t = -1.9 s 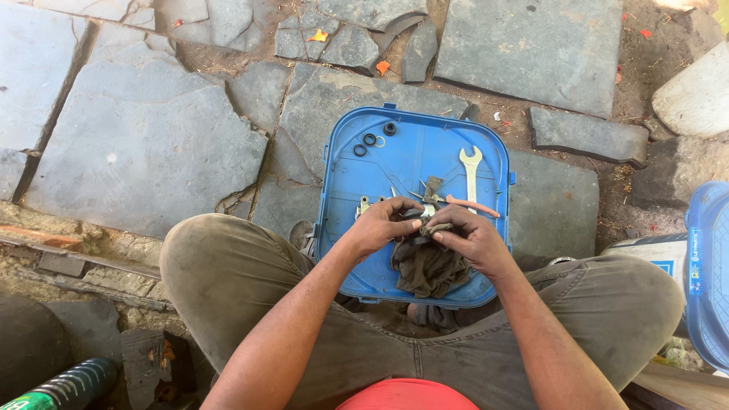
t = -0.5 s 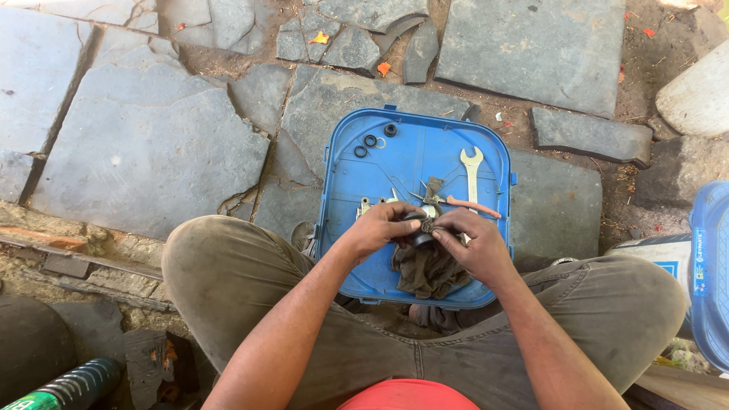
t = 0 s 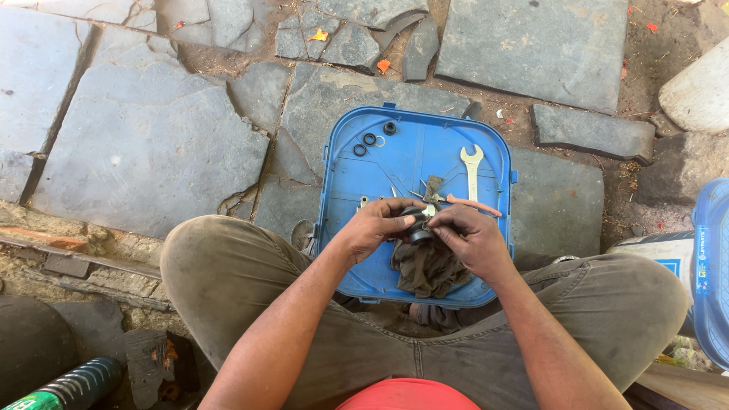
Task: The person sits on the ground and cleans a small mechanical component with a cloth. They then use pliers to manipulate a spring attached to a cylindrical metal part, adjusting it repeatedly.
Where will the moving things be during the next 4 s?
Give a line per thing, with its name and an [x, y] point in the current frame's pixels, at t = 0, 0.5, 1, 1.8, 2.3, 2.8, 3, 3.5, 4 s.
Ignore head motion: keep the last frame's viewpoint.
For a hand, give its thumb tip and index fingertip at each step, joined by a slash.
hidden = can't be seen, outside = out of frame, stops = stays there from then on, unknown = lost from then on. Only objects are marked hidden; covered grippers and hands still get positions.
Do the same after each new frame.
right hand: [438, 230]/[435, 224] [430, 236]/[433, 220] [428, 233]/[425, 223] [426, 233]/[424, 223] [424, 236]/[421, 226] [427, 234]/[423, 224] [425, 235]/[421, 227] [423, 237]/[421, 227] [440, 228]/[441, 219]

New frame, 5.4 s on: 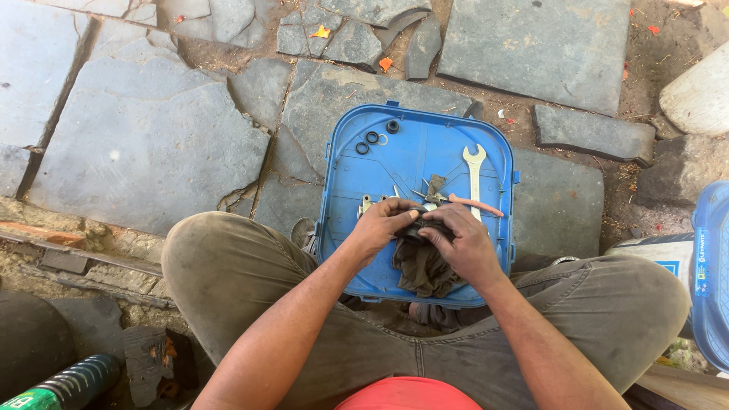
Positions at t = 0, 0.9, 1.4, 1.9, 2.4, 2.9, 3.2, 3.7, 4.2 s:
right hand: [421, 233]/[428, 216] [433, 226]/[436, 218] [430, 228]/[434, 224] [429, 230]/[434, 226] [430, 231]/[433, 228] [429, 232]/[433, 228] [429, 230]/[432, 225] [429, 231]/[433, 226] [435, 228]/[437, 219]

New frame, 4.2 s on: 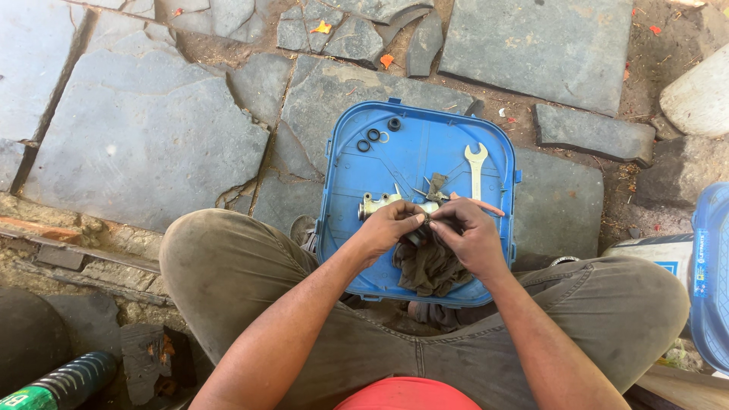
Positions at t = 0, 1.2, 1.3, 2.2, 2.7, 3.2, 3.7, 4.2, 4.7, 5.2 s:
black ribbed rubber boot: [415, 228] [413, 222] [412, 218] [406, 221] [412, 222] [410, 216] [413, 214] [413, 217] [413, 218] [407, 213]
left hand: [421, 216]/[424, 213] [410, 207]/[419, 207] [406, 201]/[419, 205] [416, 206]/[420, 204] [421, 221]/[428, 216] [425, 228]/[425, 212] [426, 224]/[428, 209] [425, 232]/[423, 213] [425, 236]/[420, 215] [420, 223]/[417, 206]
right hand: [433, 226]/[436, 217] [437, 222]/[438, 217] [436, 221]/[438, 217] [451, 210]/[451, 198] [440, 215]/[441, 208] [437, 224]/[435, 218] [436, 220]/[436, 213] [440, 219]/[433, 214] [454, 206]/[453, 201] [445, 219]/[441, 209]

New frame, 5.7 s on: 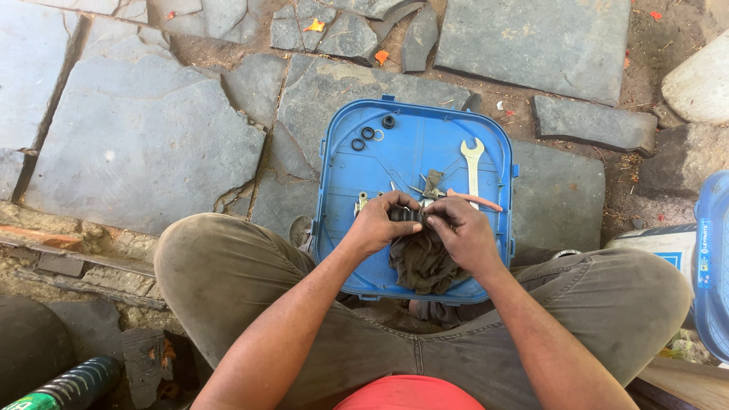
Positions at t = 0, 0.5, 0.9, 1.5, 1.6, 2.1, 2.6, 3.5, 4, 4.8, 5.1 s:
black ribbed rubber boot: [406, 214] [401, 208] [404, 212] [407, 218] [408, 217] [404, 215] [403, 212] [341, 83] [300, 81] [337, 147] [344, 154]
dirty olive cloth: [427, 255] [426, 251] [427, 252] [426, 255] [427, 254] [425, 256] [428, 253] [425, 261] [425, 261] [538, 218] [427, 197]
left hand: [420, 228]/[415, 211] [400, 188]/[411, 193] [402, 193]/[408, 197] [408, 201]/[415, 209] [408, 201]/[416, 206] [415, 203]/[419, 210] [420, 216]/[417, 207] [326, 58]/[335, 66] [284, 59]/[292, 59] [343, 136]/[338, 130] [349, 141]/[343, 137]
right hand: [431, 218]/[431, 209] [431, 219]/[431, 211] [436, 214]/[438, 207] [431, 218]/[429, 208] [437, 219]/[436, 209] [428, 222]/[427, 207] [431, 223]/[426, 222] outside/[271, 399] [356, 328]/[340, 289] [573, 212]/[582, 169] [422, 198]/[409, 172]

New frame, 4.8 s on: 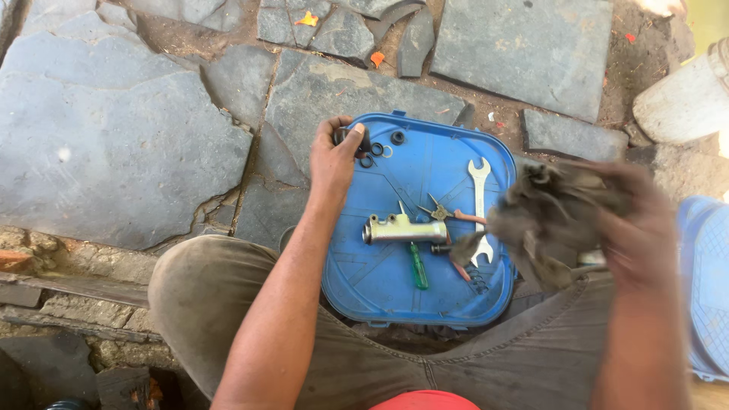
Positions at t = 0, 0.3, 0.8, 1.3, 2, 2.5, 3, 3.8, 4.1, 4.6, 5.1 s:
black ribbed rubber boot: [351, 139] [354, 146] [356, 146] [360, 142] [367, 132] [365, 131] [367, 129] [369, 132] [372, 132] [346, 122] [344, 140]
dirty olive cloth: [552, 219] [442, 194] [447, 153] [460, 177] [482, 163] [482, 163] [460, 178] [420, 184] [429, 165] [446, 162] [424, 146]
silver metal cylinder: [404, 231] [404, 231] [404, 231] [404, 231] [404, 231] [404, 231] [404, 231] [359, 185] [348, 158] stops
black rubber ring: [366, 161] [366, 161] [398, 160] [404, 165] [414, 172] [374, 134] [349, 124] stops
left hand: [359, 128]/[352, 123] [362, 134]/[355, 130] [362, 137]/[357, 137] [367, 135]/[361, 135] [377, 125]/[370, 126] [376, 121]/[368, 121] [380, 120]/[372, 120] [382, 124]/[381, 126] [384, 124]/[382, 126] [373, 129]/[345, 109] [363, 163]/[350, 137]
right hand: [583, 214]/[594, 176] [432, 195]/[421, 169] [464, 162]/[454, 147] [482, 182]/[468, 168] [426, 200]/[435, 188] [400, 157]/[411, 153] [454, 192]/[459, 168] [409, 200]/[402, 194] [447, 177]/[434, 157] [465, 176]/[461, 154] [443, 154]/[439, 131]

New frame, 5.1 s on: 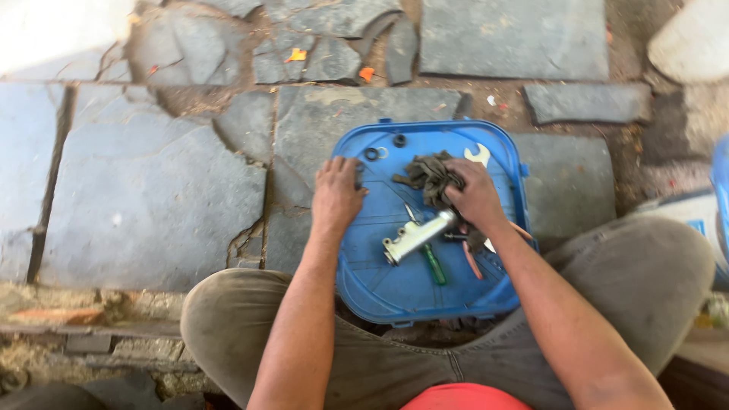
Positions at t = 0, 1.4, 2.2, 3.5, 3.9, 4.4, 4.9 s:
black ribbed rubber boot: [357, 172] [373, 196] stops
dirty olive cloth: [435, 180] [398, 178] [467, 207] [489, 232] stops
metal coil spring: hidden hidden [396, 241] [448, 252] [445, 251] [450, 264] [459, 262]
left hand: [370, 193]/[358, 164] [422, 249]/[430, 233] [374, 222]/[379, 216] [407, 225]/[417, 214] [402, 224]/[400, 221] [399, 211]/[411, 231] [398, 211]/[411, 234]
right hand: [451, 188]/[449, 165] [404, 166]/[405, 158] [485, 201]/[487, 196] [449, 255]/[440, 244] [447, 259]/[443, 242] [448, 264]/[445, 248] [452, 256]/[448, 245]

